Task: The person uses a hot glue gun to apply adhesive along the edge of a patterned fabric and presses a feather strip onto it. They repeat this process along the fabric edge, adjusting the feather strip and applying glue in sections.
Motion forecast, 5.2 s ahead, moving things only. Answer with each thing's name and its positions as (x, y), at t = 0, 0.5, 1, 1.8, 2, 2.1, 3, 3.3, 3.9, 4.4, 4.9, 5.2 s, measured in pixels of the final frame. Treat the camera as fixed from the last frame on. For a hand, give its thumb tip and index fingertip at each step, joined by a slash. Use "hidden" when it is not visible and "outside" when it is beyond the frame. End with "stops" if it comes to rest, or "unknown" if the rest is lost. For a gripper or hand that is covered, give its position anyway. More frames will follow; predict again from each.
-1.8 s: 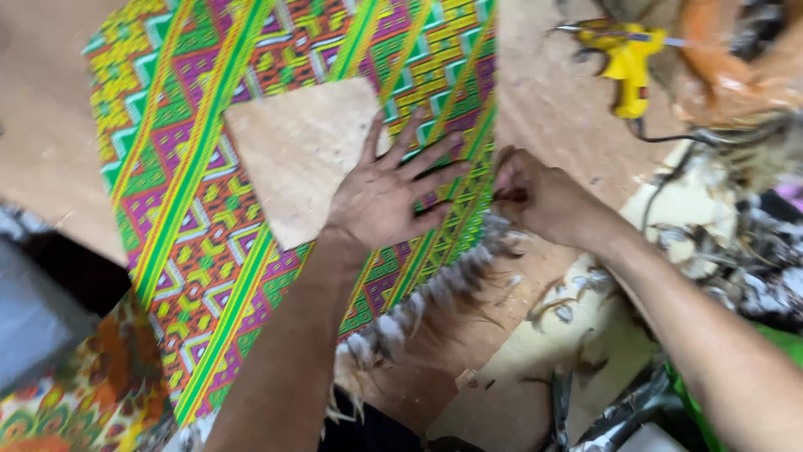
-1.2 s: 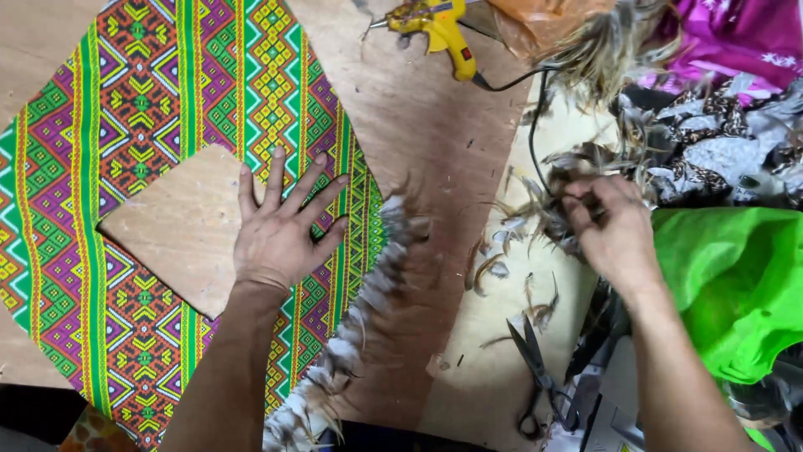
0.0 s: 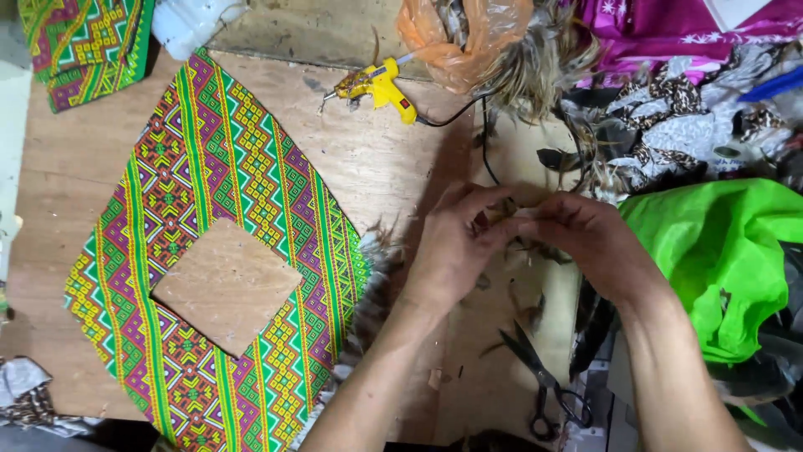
grey-brown feather: (523, 215) (495, 220) (482, 246) (433, 247) (433, 267) (437, 268) (411, 242) (374, 220) (345, 193) (370, 230) stops
left hand: (526, 214)/(512, 185) (479, 212)/(474, 215) (480, 242)/(475, 243) (424, 247)/(419, 264) (405, 234)/(407, 240) (420, 242)/(414, 241) (414, 243)/(413, 242) (369, 223)/(369, 219) (334, 197)/(339, 193) (338, 231)/(335, 229) (356, 236)/(344, 234) (355, 237)/(344, 235)
right hand: (529, 227)/(527, 218) (531, 246)/(530, 196) (484, 264)/(481, 248) (440, 263)/(433, 254) (440, 273)/(439, 269) (443, 276)/(443, 276) (411, 252)/(411, 259) (364, 233)/(363, 213) (345, 195)/(345, 190) (365, 222)/(365, 219) (370, 221)/(366, 214) (362, 220)/(365, 216)

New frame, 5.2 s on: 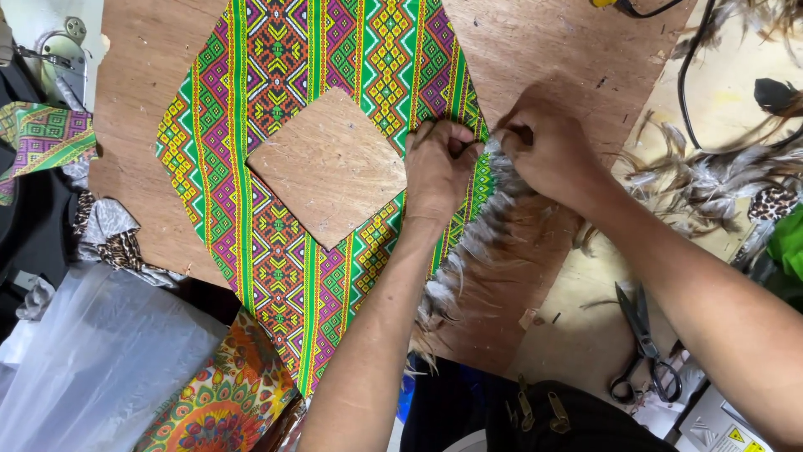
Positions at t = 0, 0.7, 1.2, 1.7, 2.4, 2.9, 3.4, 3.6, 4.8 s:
grey-brown feather: hidden hidden hidden hidden (678, 136) (581, 112) (504, 131) (502, 131) (512, 137)
left hand: (482, 147)/(470, 141) (480, 149)/(470, 143) (478, 144)/(471, 142) (479, 146)/(468, 141) (573, 155)/(573, 135) (561, 122)/(559, 115) (464, 150)/(465, 138) (478, 138)/(470, 135) (450, 132)/(457, 133)
right hand: (498, 127)/(499, 123) (496, 138)/(500, 129) (511, 127)/(507, 122) (578, 176)/(580, 170) (676, 146)/(680, 141) (588, 127)/(584, 119) (506, 130)/(504, 123) (501, 127)/(502, 122) (640, 182)/(648, 154)

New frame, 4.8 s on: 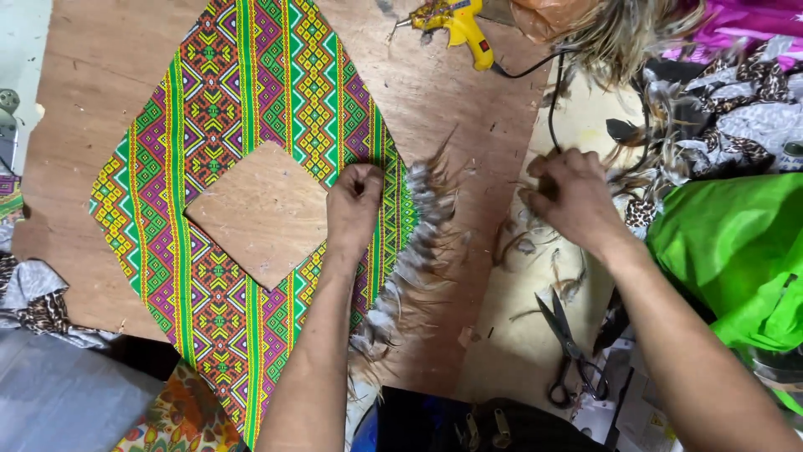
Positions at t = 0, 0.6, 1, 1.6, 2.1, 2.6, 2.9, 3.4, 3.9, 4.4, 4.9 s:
tan feather: hidden (581, 179) (576, 176) (519, 211) (502, 229) (502, 215) (499, 216) (496, 212) (483, 209) (444, 178) (437, 173)
left hand: (372, 174)/(380, 175) (530, 203)/(517, 215) (546, 188)/(543, 188) (506, 212)/(516, 205) (500, 230)/(457, 159) (469, 208)/(470, 193) (492, 213)/(490, 208) (490, 222)/(487, 202) (485, 215)/(478, 201) (440, 185)/(441, 181) (436, 181)/(435, 178)
right hand: (533, 205)/(536, 181) (600, 159)/(600, 159) (592, 167)/(597, 167) (528, 214)/(532, 214) (493, 222)/(501, 212) (505, 202)/(511, 208) (489, 206)/(497, 214) (502, 201)/(506, 205) (476, 203)/(483, 207) (448, 175)/(457, 173) (440, 171)/(446, 172)

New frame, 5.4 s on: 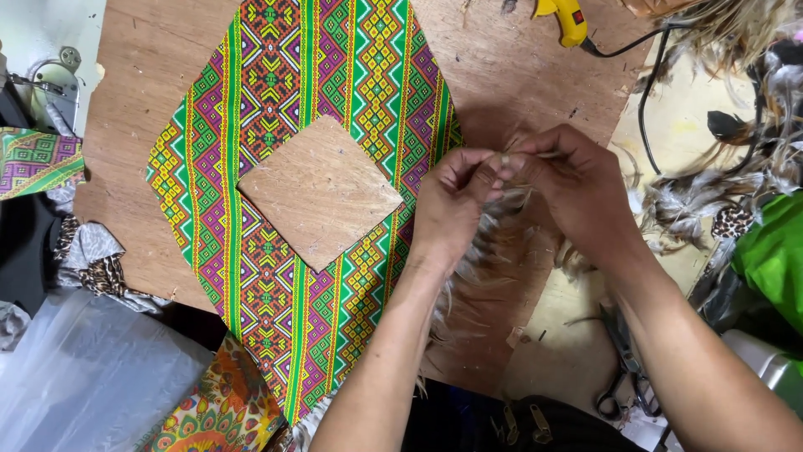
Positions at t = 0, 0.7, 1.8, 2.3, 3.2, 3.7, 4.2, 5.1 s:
yellow hot glue gun: (561, 10) (561, 10) (561, 10) (561, 10) (561, 10) (543, 27) (488, 114) (475, 101)
tan feather: (509, 159) (492, 136) (476, 148) (476, 149) (479, 152) hidden hidden hidden
left hand: (500, 160)/(503, 157) (471, 139)/(479, 132) (454, 158)/(452, 155) (461, 157)/(456, 156) (413, 156)/(417, 148) (421, 168)/(412, 164) (434, 173)/(419, 156) (433, 174)/(419, 157)
right hand: (499, 159)/(504, 153) (496, 134)/(502, 133) (475, 153)/(478, 143) (470, 157)/(476, 147) (576, 44)/(591, 16) (564, 55)/(553, 41) (513, 122)/(506, 98) (490, 115)/(495, 95)

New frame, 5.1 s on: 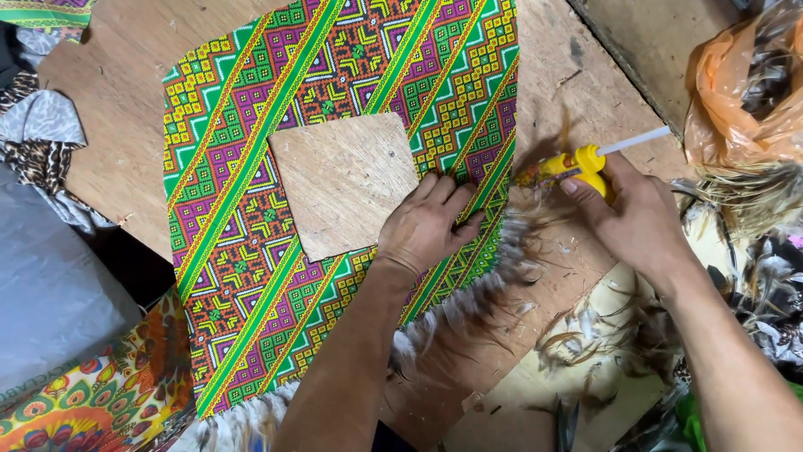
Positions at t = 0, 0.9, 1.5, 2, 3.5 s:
yellow hot glue gun: (575, 168) (575, 162) (603, 163) (627, 180) (697, 127)
left hand: (479, 213)/(471, 191) (480, 212)/(471, 190) (480, 213)/(470, 191) (495, 152)/(513, 130) (595, 148)/(589, 141)
right hand: (567, 185)/(572, 170) (567, 178)/(576, 152) (606, 165)/(599, 194) (628, 204)/(624, 183) (594, 172)/(644, 133)

